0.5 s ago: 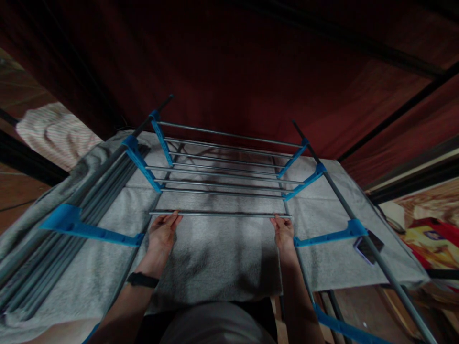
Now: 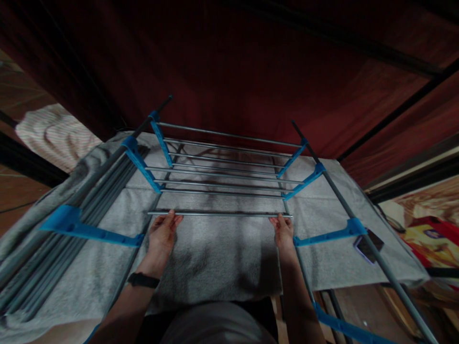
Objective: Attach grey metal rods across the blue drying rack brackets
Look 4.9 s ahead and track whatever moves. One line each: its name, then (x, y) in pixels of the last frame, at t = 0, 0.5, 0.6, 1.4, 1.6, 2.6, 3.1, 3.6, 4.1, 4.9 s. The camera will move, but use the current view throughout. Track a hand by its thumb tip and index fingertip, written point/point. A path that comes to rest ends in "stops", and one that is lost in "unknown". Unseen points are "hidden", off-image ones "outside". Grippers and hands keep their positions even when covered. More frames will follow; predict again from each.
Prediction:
grey metal rod: (224, 214) (223, 214) (223, 214) (228, 219) (230, 220) (221, 217) (216, 219) (214, 204) (188, 191) (227, 146)
left hand: (175, 212)/(167, 218) (173, 208)/(168, 217) (172, 208)/(168, 217) (159, 217)/(162, 217) (154, 219)/(159, 217) (156, 202)/(156, 201) (179, 198)/(178, 198) (198, 195)/(197, 191) (201, 196)/(200, 191) (209, 202)/(213, 198)

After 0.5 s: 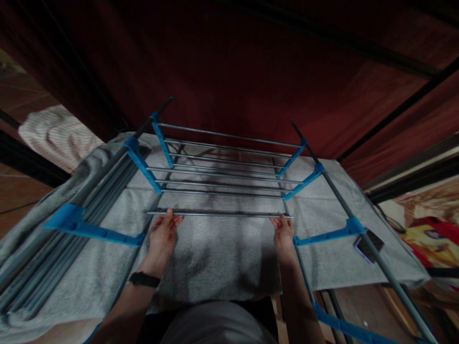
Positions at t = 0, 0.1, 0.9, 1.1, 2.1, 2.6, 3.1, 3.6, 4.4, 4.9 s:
grey metal rod: (224, 214) (224, 214) (229, 219) (230, 220) (221, 217) (217, 219) (215, 204) (189, 190) (227, 147) (261, 191)
left hand: (174, 208)/(169, 217) (173, 207)/(169, 216) (160, 217)/(164, 217) (155, 219)/(160, 217) (157, 202)/(157, 201) (180, 197)/(179, 197) (199, 194)/(198, 191) (202, 196)/(200, 191) (210, 201)/(213, 198) (223, 210)/(224, 212)

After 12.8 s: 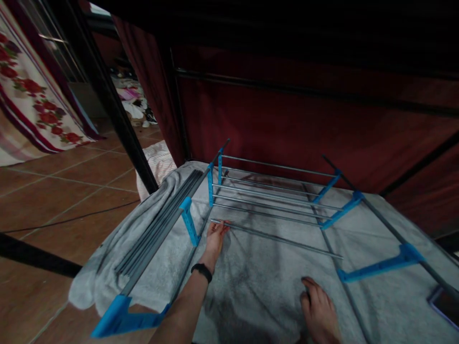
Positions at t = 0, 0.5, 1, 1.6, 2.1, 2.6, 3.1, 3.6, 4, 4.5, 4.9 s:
right hand: (305, 296)/(301, 283) (306, 309)/(300, 296) (256, 338)/(249, 319) (264, 324)/(255, 323) (285, 316)/(273, 307) (286, 328)/(277, 281) (296, 329)/(276, 279) (297, 326)/(276, 281) (297, 326)/(276, 282) (297, 319)/(279, 285) (293, 319)/(277, 287)

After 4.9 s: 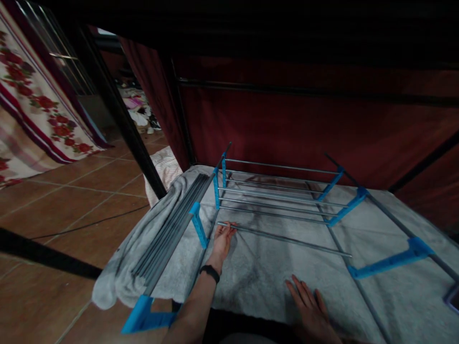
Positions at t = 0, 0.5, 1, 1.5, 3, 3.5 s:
right hand: (304, 319)/(286, 287) (295, 271)/(294, 265) (306, 251)/(306, 252) (317, 247)/(318, 246) (330, 239)/(331, 246) (327, 242)/(328, 246)

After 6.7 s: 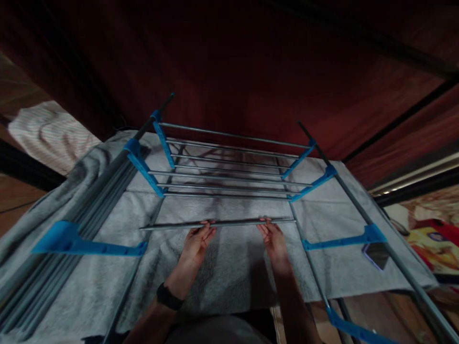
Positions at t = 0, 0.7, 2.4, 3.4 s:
grey metal rod: (224, 224) (227, 223) (245, 230) (242, 232)
left hand: (212, 224)/(206, 224) (206, 224)/(203, 225) (181, 226)/(173, 219) (214, 237)/(225, 232)
right hand: (267, 223)/(269, 223) (291, 222)/(290, 222) unknown

